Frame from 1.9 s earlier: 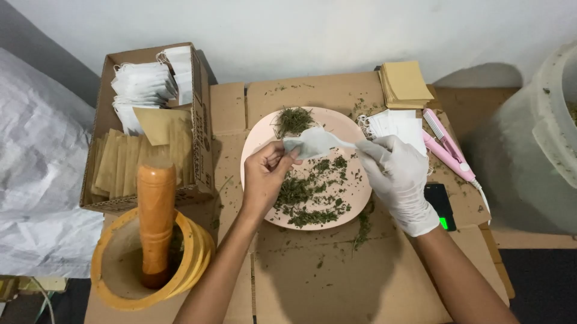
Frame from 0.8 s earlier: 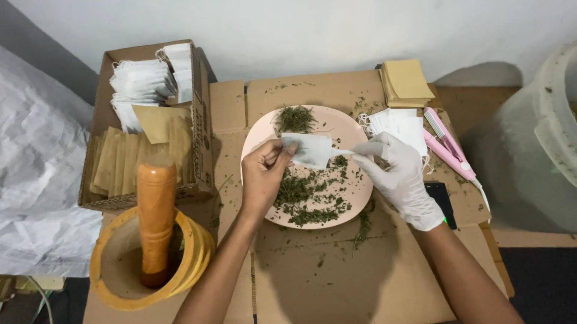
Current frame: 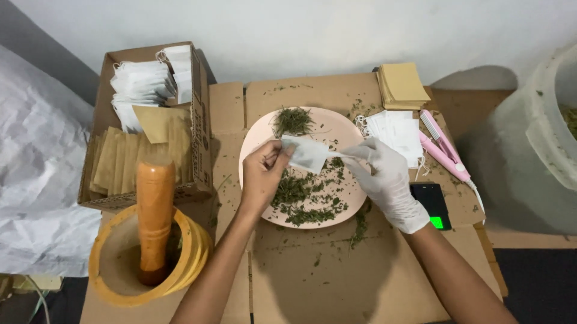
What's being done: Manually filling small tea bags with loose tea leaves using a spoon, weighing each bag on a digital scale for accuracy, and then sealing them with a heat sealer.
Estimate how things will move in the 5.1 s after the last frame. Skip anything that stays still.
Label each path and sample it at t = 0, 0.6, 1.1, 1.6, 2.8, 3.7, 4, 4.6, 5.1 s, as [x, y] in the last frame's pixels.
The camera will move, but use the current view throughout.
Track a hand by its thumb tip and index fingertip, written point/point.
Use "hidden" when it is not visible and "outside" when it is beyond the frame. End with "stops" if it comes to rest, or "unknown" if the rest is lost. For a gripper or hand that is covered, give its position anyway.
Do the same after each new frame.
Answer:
white drawstring tea bag: [305, 154] [294, 150] [296, 149] [296, 150] [293, 148] [317, 146] [312, 157] [325, 170] [354, 180]
white plastic spoon: [336, 154] [332, 154] [331, 155] [330, 157] [338, 151] [314, 175] stops
left hand: [288, 150]/[290, 150] [280, 141]/[284, 138] [280, 142]/[283, 136] [280, 142]/[284, 137] [277, 143]/[281, 137] [313, 160]/[313, 142] [325, 170]/[323, 150] [328, 178]/[323, 182] [353, 202]/[351, 192]
right hand: [343, 158]/[345, 153] [346, 158]/[347, 151] [348, 158]/[348, 156] [348, 158]/[345, 155] [351, 158]/[352, 146] [341, 160]/[342, 142] [329, 158]/[331, 156] [343, 170]/[342, 164] [372, 181]/[378, 167]

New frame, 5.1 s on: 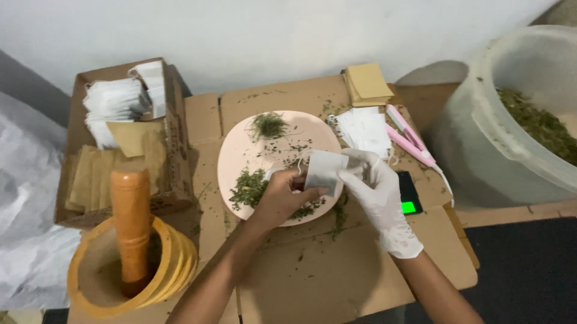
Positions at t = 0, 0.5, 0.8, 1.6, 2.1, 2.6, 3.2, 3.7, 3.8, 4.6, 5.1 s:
white drawstring tea bag: [325, 173] [405, 179] [417, 183] [413, 181] [413, 181] [397, 169] [275, 153] [198, 115] [183, 107] [88, 101] [80, 100]
left hand: [326, 193]/[325, 184] [390, 175]/[387, 172] [405, 170]/[405, 168] [395, 160]/[391, 160] [394, 159]/[393, 162] [382, 166]/[384, 130] [259, 149]/[263, 154] [161, 135]/[124, 93] [98, 97]/[83, 54] [74, 116]/[69, 119] [70, 123]/[62, 110]
right hand: [342, 172]/[346, 158] [419, 183]/[430, 179] [431, 190]/[448, 174] [440, 188]/[450, 178] [439, 188]/[446, 180] [414, 169]/[421, 143] [268, 163]/[264, 152] [207, 131]/[206, 133] [196, 117]/[193, 119] [94, 106]/[94, 97] [87, 117]/[87, 111]

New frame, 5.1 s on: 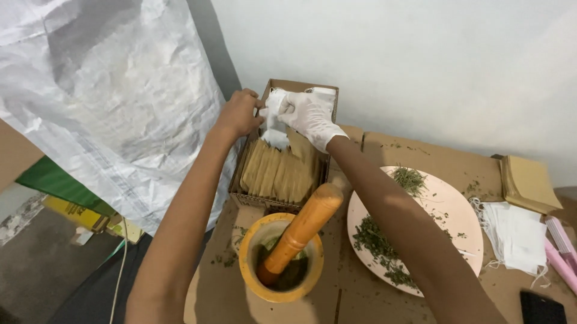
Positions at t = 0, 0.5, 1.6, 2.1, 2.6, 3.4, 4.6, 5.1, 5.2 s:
white drawstring tea bag: [275, 104] [273, 117] [280, 128] [275, 129] [277, 137] hidden hidden hidden hidden
left hand: [262, 119]/[259, 107] [262, 121]/[262, 110] [266, 138]/[271, 129] [266, 135]/[268, 126] [265, 132]/[263, 120] [270, 120]/[279, 113] [298, 152]/[302, 130] [292, 141]/[301, 132] [289, 139]/[299, 131]
right hand: [279, 122]/[280, 116] [276, 123]/[278, 119] [280, 135]/[293, 123] [286, 121]/[285, 122] [283, 129]/[289, 126] [294, 105]/[297, 107] [310, 127]/[303, 135] [307, 163]/[281, 156] [302, 153]/[290, 143]

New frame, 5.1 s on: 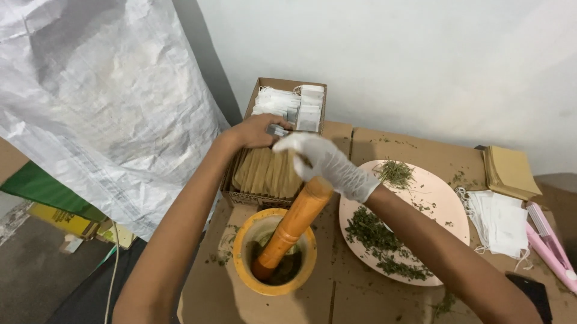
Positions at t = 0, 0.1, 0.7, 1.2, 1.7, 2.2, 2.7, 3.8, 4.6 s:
white drawstring tea bag: hidden hidden hidden hidden hidden hidden hidden [509, 234] [520, 241]
left hand: [283, 138]/[292, 129] [280, 137]/[290, 128] [261, 123]/[274, 117] [264, 122]/[271, 115] [267, 116]/[274, 115] [264, 118]/[272, 113] [291, 80]/[303, 73] [469, 288]/[463, 279] [485, 243]/[514, 216]
right hand: [299, 159]/[273, 153] [293, 149]/[281, 141] [281, 134]/[282, 125] [279, 137]/[289, 126] [282, 130]/[286, 128] [284, 129]/[291, 126] [337, 102]/[327, 96] [511, 249]/[514, 229] [522, 251]/[525, 240]

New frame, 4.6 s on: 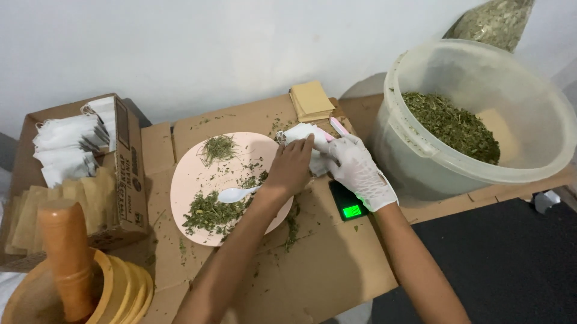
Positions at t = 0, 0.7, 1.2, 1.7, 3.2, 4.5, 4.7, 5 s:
white plastic spoon: [243, 192] [243, 192] hidden hidden hidden [215, 190] [239, 191] [276, 161]
white drawstring tea bag: [319, 155] [318, 154] [269, 171] [235, 188] [227, 188] [174, 176] [178, 176] [182, 175]
left hand: [304, 169]/[311, 137] [303, 165]/[310, 129] [263, 167]/[259, 174] [227, 178]/[228, 174] [245, 206]/[227, 165] [198, 174]/[166, 159] [199, 175]/[169, 160] [205, 175]/[173, 159]
right hand: [324, 162]/[321, 152] [326, 146]/[322, 141] [272, 178]/[278, 146] [238, 174]/[241, 172] [237, 188]/[240, 189] [213, 191]/[224, 184] [237, 185]/[239, 183] [289, 159]/[283, 157]

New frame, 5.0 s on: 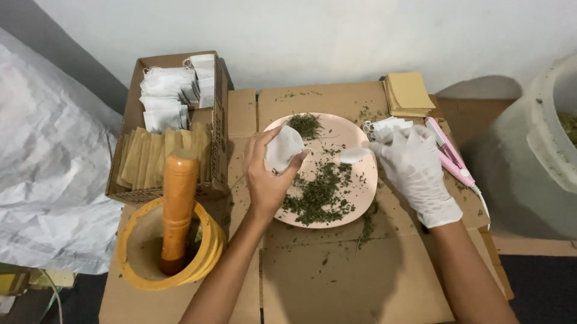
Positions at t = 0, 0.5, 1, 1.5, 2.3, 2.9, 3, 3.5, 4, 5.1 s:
white plastic spoon: [363, 152] [340, 181] [352, 175] [349, 178] [353, 167] [345, 178] [361, 170] [342, 177] [375, 154] [361, 161]
white drawstring tea bag: [284, 148] [286, 150] [287, 151] [286, 151] [285, 153] [284, 153] [284, 153] [289, 150] [306, 161] [309, 161]
left hand: [307, 154]/[279, 131] [306, 155]/[282, 131] [308, 155]/[283, 131] [306, 156]/[284, 132] [300, 155]/[283, 136] [301, 154]/[282, 136] [301, 153]/[283, 136] [308, 158]/[285, 133] [323, 174]/[305, 145] [321, 176]/[310, 145]
right hand: [380, 153]/[374, 150] [346, 183]/[348, 170] [367, 178]/[367, 168] [366, 178]/[364, 170] [359, 167]/[365, 159] [357, 166]/[353, 176] [376, 157]/[370, 162] [357, 163]/[354, 175] [400, 142]/[391, 148] [375, 175]/[373, 170]

